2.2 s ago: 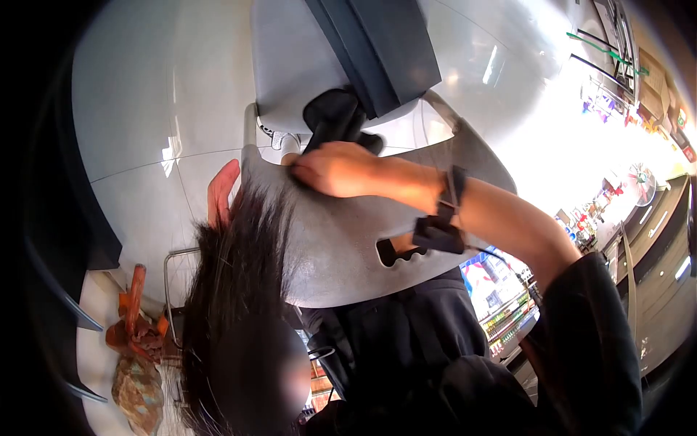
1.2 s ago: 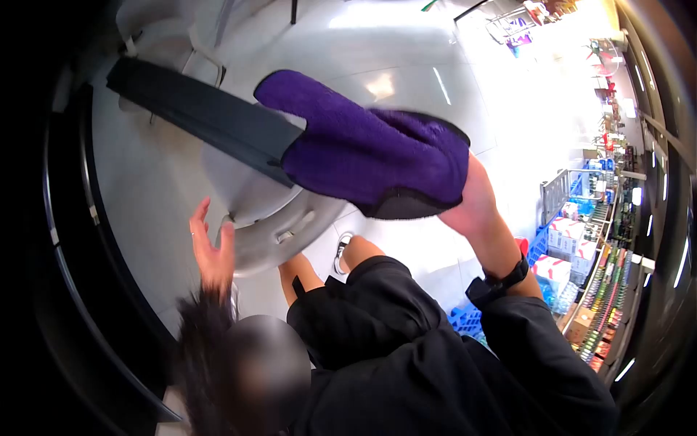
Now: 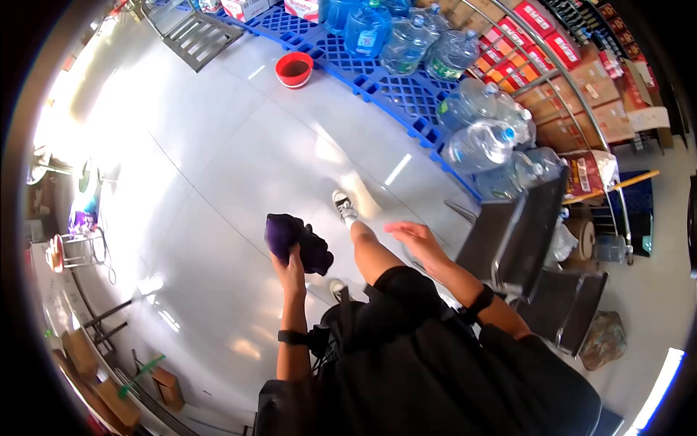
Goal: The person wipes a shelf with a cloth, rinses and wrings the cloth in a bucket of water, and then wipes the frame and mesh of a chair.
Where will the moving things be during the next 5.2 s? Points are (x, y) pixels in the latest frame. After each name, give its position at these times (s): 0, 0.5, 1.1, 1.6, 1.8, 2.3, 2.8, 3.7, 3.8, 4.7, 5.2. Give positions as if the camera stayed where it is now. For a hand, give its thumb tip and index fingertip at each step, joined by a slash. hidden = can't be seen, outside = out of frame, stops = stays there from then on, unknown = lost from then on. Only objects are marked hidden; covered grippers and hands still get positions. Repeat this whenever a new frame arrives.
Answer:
purple and black cloth: (297, 242) (263, 90) (281, 57) (291, 71) (293, 71) (297, 77) (300, 81) (299, 80) (298, 79) (299, 74) (298, 73)
left hand: (295, 240)/(289, 230) (253, 82)/(256, 86) (280, 51)/(280, 53) (291, 70)/(290, 74) (293, 70)/(290, 73) (294, 70)/(293, 71) (295, 75)/(296, 78) (292, 73)/(294, 75) stops
right hand: (395, 231)/(392, 219) (342, 69)/(341, 72) (294, 52)/(299, 54) (294, 74)/(298, 70) (293, 71)/(297, 74) (299, 71)/(302, 72) (299, 74)/(302, 75) (297, 72)/(298, 73) (296, 67)/(297, 70) (297, 70)/(301, 72) (299, 74)/(301, 72)

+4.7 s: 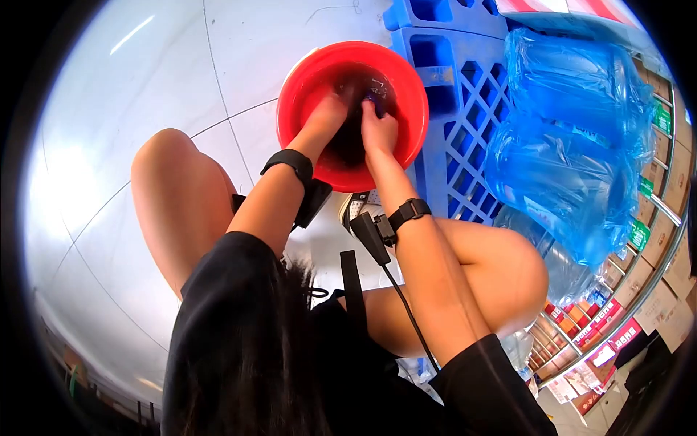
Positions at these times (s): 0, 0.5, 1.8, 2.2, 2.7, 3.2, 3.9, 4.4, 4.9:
purple and black cloth: (359, 114) (360, 109) (396, 123) (361, 97) (344, 117) (361, 97) (345, 124) (349, 114) (347, 125)
left hand: (355, 90)/(347, 91) (342, 93)/(341, 82) (348, 70)/(366, 80) (334, 65)/(344, 73) (338, 73)/(339, 76) (353, 72)/(346, 84) (336, 87)/(345, 93) (361, 85)/(358, 83) (342, 76)/(352, 86)
right hand: (362, 100)/(368, 104) (357, 116)/(368, 111) (415, 115)/(407, 99) (353, 114)/(370, 86) (354, 92)/(377, 93) (361, 80)/(367, 85) (370, 87)/(371, 92) (361, 90)/(359, 96) (363, 81)/(359, 90)

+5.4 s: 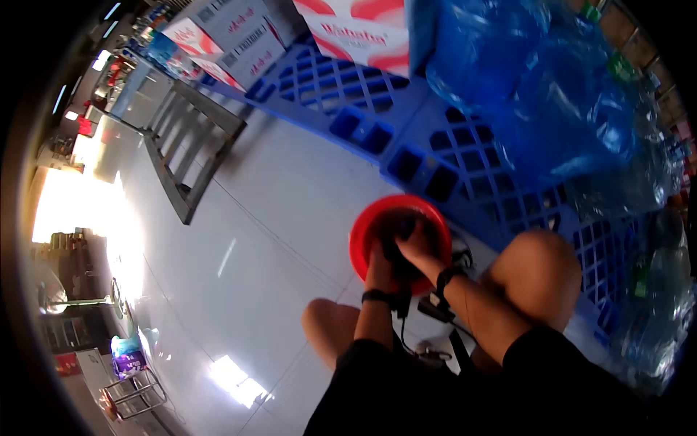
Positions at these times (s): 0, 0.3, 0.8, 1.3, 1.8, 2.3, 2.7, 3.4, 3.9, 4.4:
purple and black cloth: (399, 238) (397, 241) (389, 229) (389, 227) (392, 224) (390, 232) (389, 235) (393, 232) (392, 232) (390, 219)
left hand: (385, 228)/(384, 214) (384, 216)/(386, 215) (371, 210)/(376, 214) (373, 214)/(381, 218) (372, 214)/(380, 212) (377, 208)/(386, 208) (372, 213)/(383, 211) (377, 209)/(379, 210) (379, 209)/(386, 209) (371, 212)/(382, 206)
right hand: (393, 218)/(411, 195) (399, 205)/(402, 199) (399, 204)/(402, 211) (384, 204)/(394, 202) (395, 200)/(399, 206) (388, 207)/(389, 202) (387, 207)/(390, 206) (386, 207)/(390, 203) (391, 205)/(389, 211) (389, 219)/(406, 206)

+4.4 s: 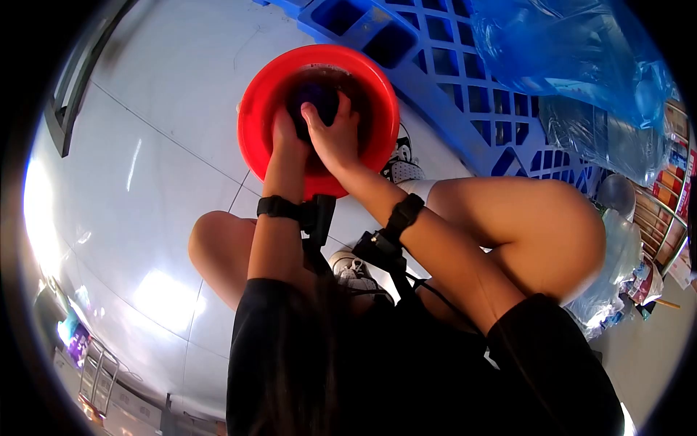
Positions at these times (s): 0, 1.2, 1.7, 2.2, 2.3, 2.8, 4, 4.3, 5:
purple and black cloth: (313, 106) (313, 117) (318, 113) (335, 109) (337, 102) (359, 78) (338, 104) (330, 102) (327, 123)
left hand: (286, 96)/(302, 89) (300, 91)/(305, 99) (283, 97)/(304, 93) (281, 93)/(285, 94) (280, 94)/(285, 95) (307, 92)/(324, 84) (318, 102)/(309, 95) (318, 109)/(310, 93) (304, 87)/(309, 94)
right hand: (311, 105)/(339, 90) (322, 85)/(320, 90) (340, 83)/(340, 89) (343, 79)/(353, 81) (344, 67)/(351, 73) (312, 39)/(311, 55) (325, 93)/(331, 77) (328, 96)/(327, 77) (309, 84)/(318, 80)

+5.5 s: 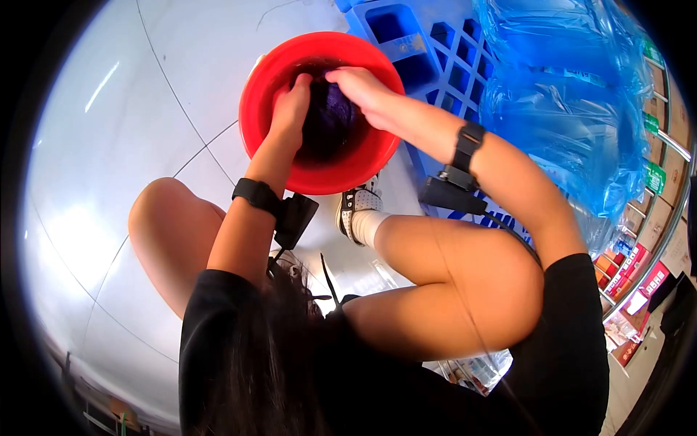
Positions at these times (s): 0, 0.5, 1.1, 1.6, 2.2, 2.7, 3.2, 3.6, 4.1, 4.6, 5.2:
purple and black cloth: (330, 109) (391, 106) (453, 76) (414, 120) (342, 62) (339, 53) (360, 83) (361, 90) (376, 104) (359, 111) (343, 88)
left hand: (306, 73)/(311, 77) (326, 67)/(341, 65) (380, 121)/(356, 54) (338, 60)/(363, 53) (331, 15)/(367, 16) (323, 23)/(358, 14) (314, 108)/(308, 76) (289, 100)/(307, 23) (339, 106)/(393, 29) (337, 121)/(368, 72) (336, 100)/(334, 63)
right hand: (331, 71)/(323, 75) (425, 52)/(403, 59) (588, 36)/(551, 11) (507, 114)/(490, 119) (362, 162)/(364, 62) (347, 124)/(353, 46) (383, 105)/(383, 102) (388, 106)/(398, 115) (380, 109)/(401, 118) (340, 151)/(336, 122) (338, 118)/(331, 101)

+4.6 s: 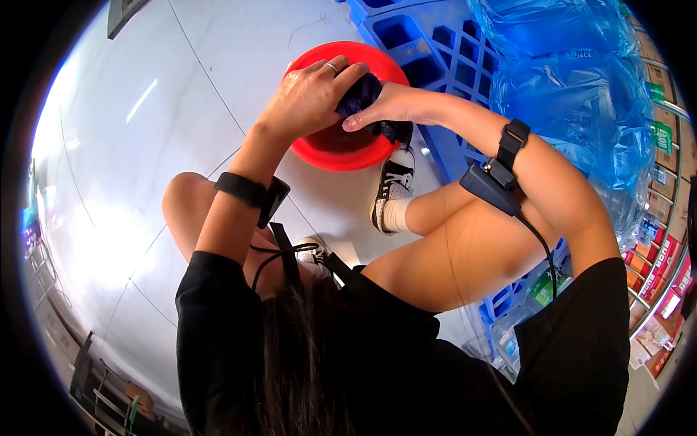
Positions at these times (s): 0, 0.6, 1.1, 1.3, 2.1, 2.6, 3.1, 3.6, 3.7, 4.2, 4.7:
purple and black cloth: (360, 97) (348, 82) (350, 86) (345, 94) (342, 93) (354, 77) (349, 91) (341, 102) (338, 101) (345, 90) (366, 80)
left hand: (344, 106)/(361, 66) (343, 91)/(337, 63) (352, 100)/(345, 80) (350, 110)/(347, 88) (330, 123)/(334, 66) (319, 93)/(328, 50) (344, 109)/(336, 94) (343, 125)/(344, 113) (343, 123)/(345, 110) (345, 120)/(322, 65) (325, 80)/(344, 40)
right hand: (347, 128)/(347, 110) (346, 105)/(342, 94) (363, 94)/(354, 82) (365, 99)/(350, 90) (353, 102)/(345, 92) (353, 94)/(358, 91) (363, 95)/(353, 85) (361, 103)/(350, 96) (362, 102)/(348, 91) (366, 91)/(351, 78) (359, 82)/(361, 86)

